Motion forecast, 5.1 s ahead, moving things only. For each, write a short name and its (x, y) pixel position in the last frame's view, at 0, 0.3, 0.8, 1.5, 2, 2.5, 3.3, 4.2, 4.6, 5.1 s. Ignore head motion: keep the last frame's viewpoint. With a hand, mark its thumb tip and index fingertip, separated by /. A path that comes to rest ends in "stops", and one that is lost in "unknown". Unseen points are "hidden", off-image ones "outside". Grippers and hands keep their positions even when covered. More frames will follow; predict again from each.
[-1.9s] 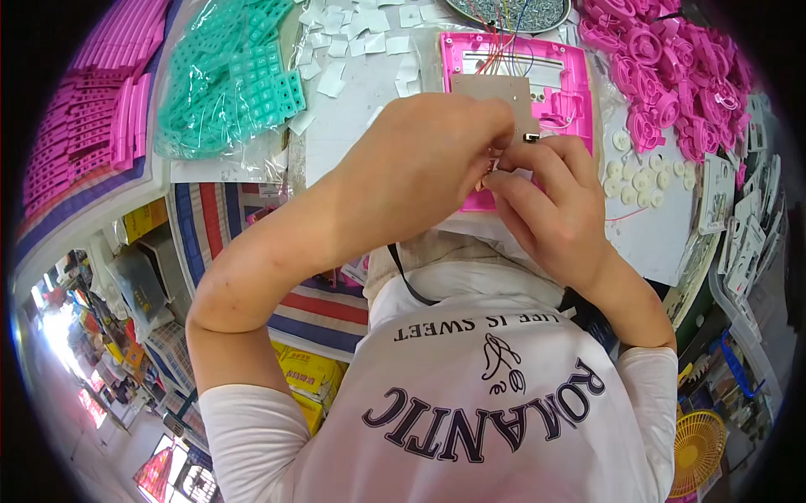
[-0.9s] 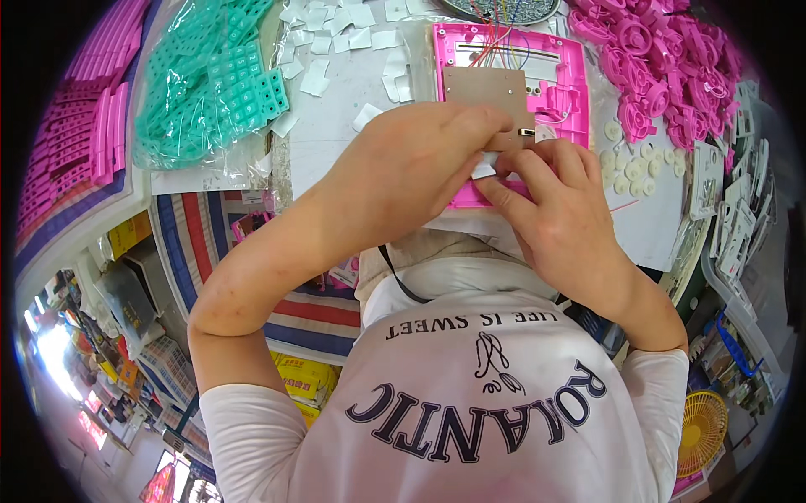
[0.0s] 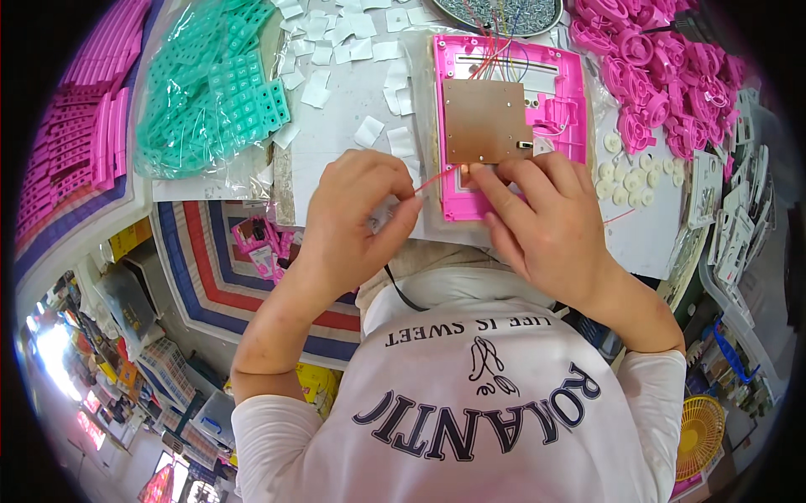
left hand: (405, 200)/(403, 193) (427, 140)/(435, 146) (464, 172)/(480, 155) (533, 174)/(558, 162) (558, 158)/(575, 127) (505, 242)/(536, 217) (510, 239)/(538, 218) (457, 62)/(452, 55) (473, 50)/(461, 43) (506, 80)/(512, 65)
right hand: (495, 221)/(478, 171) (495, 238)/(471, 177) (547, 198)/(535, 153) (535, 246)/(537, 227) (552, 223)/(557, 209) (540, 224)/(547, 205) (508, 69)/(528, 64) (500, 67)/(517, 68) (514, 85)/(518, 77) (537, 31)/(507, 2)

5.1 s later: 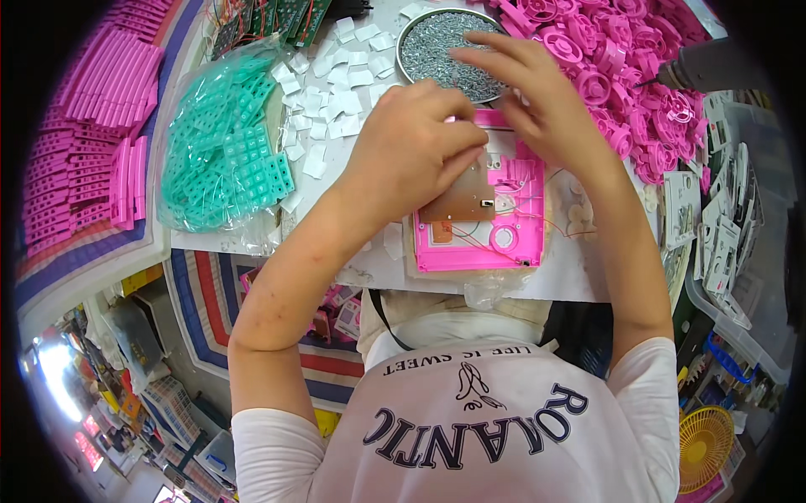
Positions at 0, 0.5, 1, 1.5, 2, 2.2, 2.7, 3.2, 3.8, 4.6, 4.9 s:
left hand: (470, 147)/(474, 132) (474, 132)/(474, 118) (484, 152)/(485, 146) (486, 164)/(482, 154) (475, 148)/(467, 135) (475, 138)/(469, 127) (480, 135)/(470, 130) (466, 103)/(463, 88) (464, 113)/(455, 105) (466, 160)/(476, 151) (467, 166)/(476, 156)
right hand: (495, 95)/(466, 73) (505, 139)/(509, 128) (501, 196)/(511, 192) (507, 190)/(512, 181) (499, 162)/(510, 151) (497, 161)/(509, 151) (512, 196)/(502, 167) (516, 206)/(504, 167) (519, 180)/(513, 151) (511, 182)/(497, 131) (517, 203)/(500, 150)

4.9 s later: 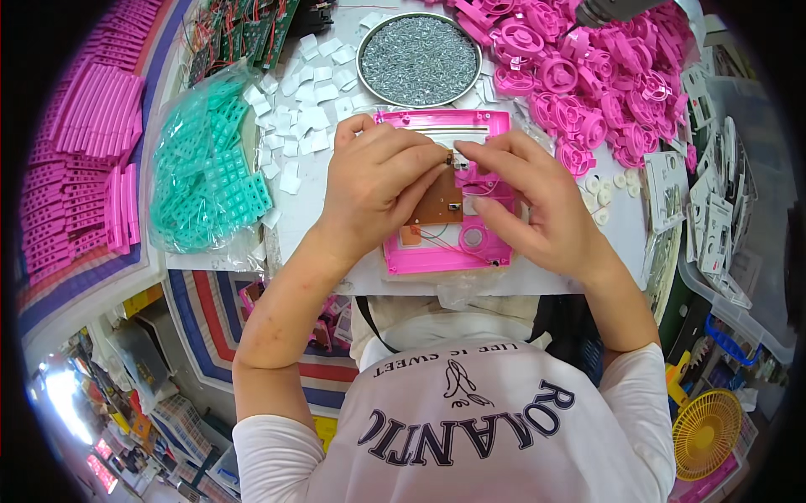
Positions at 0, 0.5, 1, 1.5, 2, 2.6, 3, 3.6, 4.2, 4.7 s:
black plastic module: hidden hidden hidden hidden hidden (483, 82) (464, 201) (465, 199) (445, 180) (443, 182)
left hand: (434, 168)/(442, 157) (407, 171)/(409, 163) (413, 174)/(417, 168) (428, 169)/(434, 163) (434, 174)/(437, 162) (405, 149)/(401, 140) (415, 153)/(409, 144) (404, 150)/(405, 135) (413, 167)/(415, 155) (417, 171)/(419, 158)
right hand: (485, 201)/(463, 149) (667, 164)/(667, 146) (684, 95)/(683, 83) (629, 118)/(624, 101) outside (492, 69)/(492, 12) (510, 211)/(486, 150) (490, 198)/(496, 208) (483, 200)/(460, 150) (481, 202)/(462, 153)

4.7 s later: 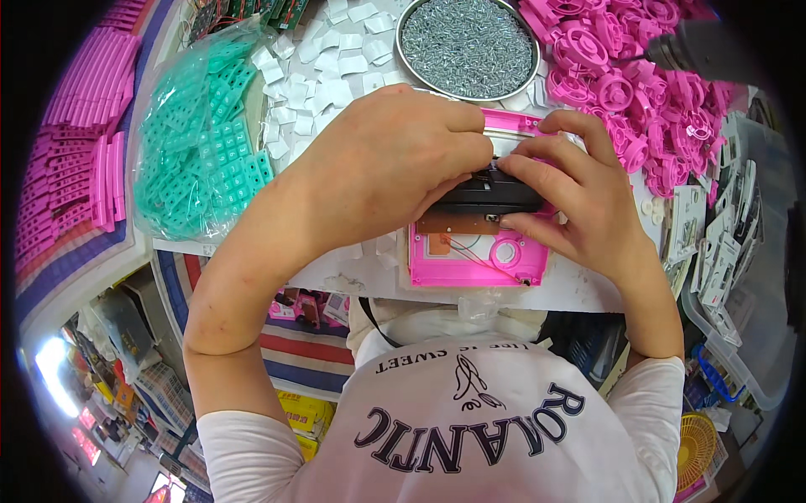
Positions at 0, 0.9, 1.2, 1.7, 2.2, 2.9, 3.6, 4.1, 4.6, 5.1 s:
pink toy casing with circuit board: (480, 211) (480, 214) (477, 213) (479, 210) (482, 203) (487, 203) (484, 203) (489, 195) (484, 192) (483, 192)
black plastic module: (485, 192) (489, 188) (483, 191) (484, 196) (483, 189) (506, 191) (485, 191) (490, 192) (497, 195) (502, 194)
gray electric screwdriver: (715, 50) (715, 50) (715, 50) (715, 50) (682, 30) (736, 303) (711, 269) (689, 290) (656, 349) (657, 347)
left hand: (457, 175)/(463, 163) (464, 175)/(456, 162) (463, 169)/(460, 154) (449, 62)/(438, 46) (495, 34)/(456, 42) (486, 200)/(495, 193) (468, 220)/(463, 170) (471, 231)/(459, 180) (480, 232)/(466, 184) (478, 230)/(466, 190)
right hand: (517, 216)/(510, 163) (514, 219)/(489, 180) (514, 212)/(488, 183) (519, 226)/(513, 164) unknown

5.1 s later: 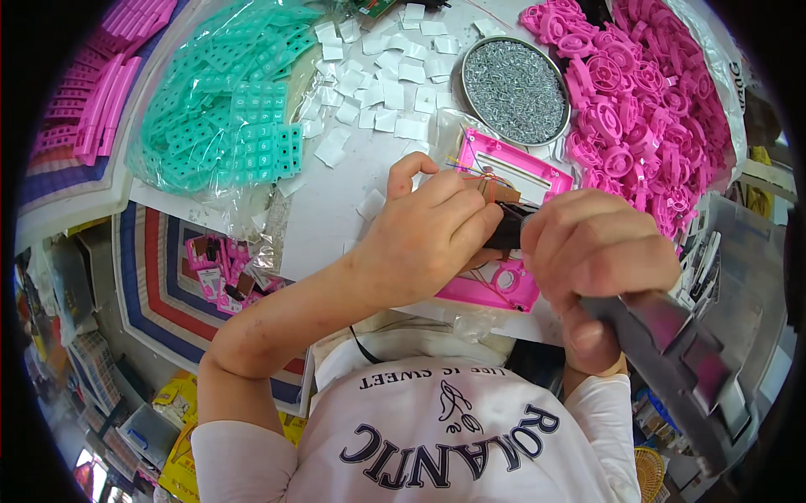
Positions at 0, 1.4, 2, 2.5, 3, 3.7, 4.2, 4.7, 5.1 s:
pink toy casing with circuit board: (500, 223) (504, 230) (507, 231) (512, 229) (530, 237) (530, 237) (530, 237) (521, 234) (537, 254)
black plastic module: (506, 228) (526, 185) (515, 176) (526, 171) (568, 184) (568, 184) (568, 184) (559, 179) (575, 198)
gray electric screwdriver: (652, 352) (730, 233) (730, 233) (730, 233) (727, 135) (733, 289) (734, 257) (702, 186) (755, 182)
left hand: (488, 255)/(490, 217) (467, 223)/(487, 208) (468, 223)/(491, 207) (478, 192)/(497, 164) (511, 78)/(491, 72) (534, 210)/(534, 208) (534, 196)/(540, 180) (524, 191)/(532, 168) (526, 201)/(552, 168)
right hand: (552, 379)/(575, 277) (528, 212)/(542, 151) (536, 204)/(534, 152) (527, 195)/(540, 139) unknown

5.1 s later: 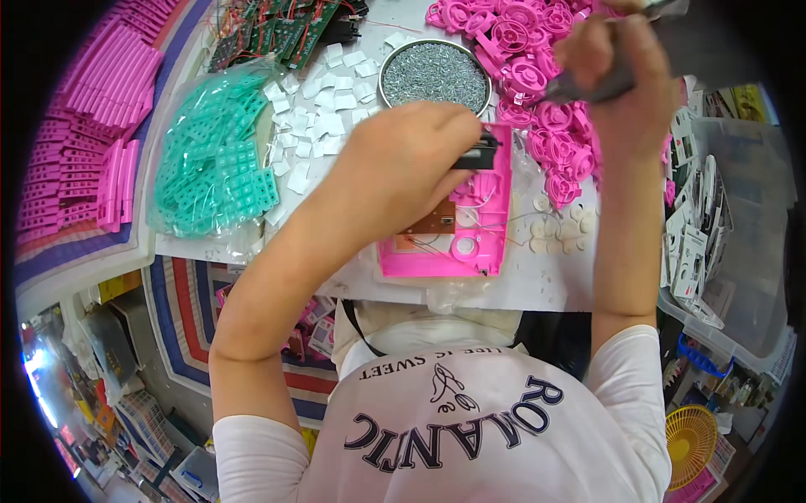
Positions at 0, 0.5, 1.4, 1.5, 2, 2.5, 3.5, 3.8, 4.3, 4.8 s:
pink toy casing with circuit board: (446, 207) (263, 364) hidden hidden hidden hidden hidden hidden hidden hidden
black plastic module: (474, 151) (239, 335) hidden hidden hidden hidden hidden hidden hidden hidden
gray electric screwdriver: (667, 53) (623, 47) stops
left hand: (458, 173)/(467, 136) (245, 342)/(231, 329) (219, 319)/(216, 304) (86, 425)/(70, 399) outside/(94, 460) (126, 494)/(94, 440) (141, 466)/(123, 404) (160, 388)/(164, 337) (319, 349)/(317, 354) (329, 272)/(323, 275)

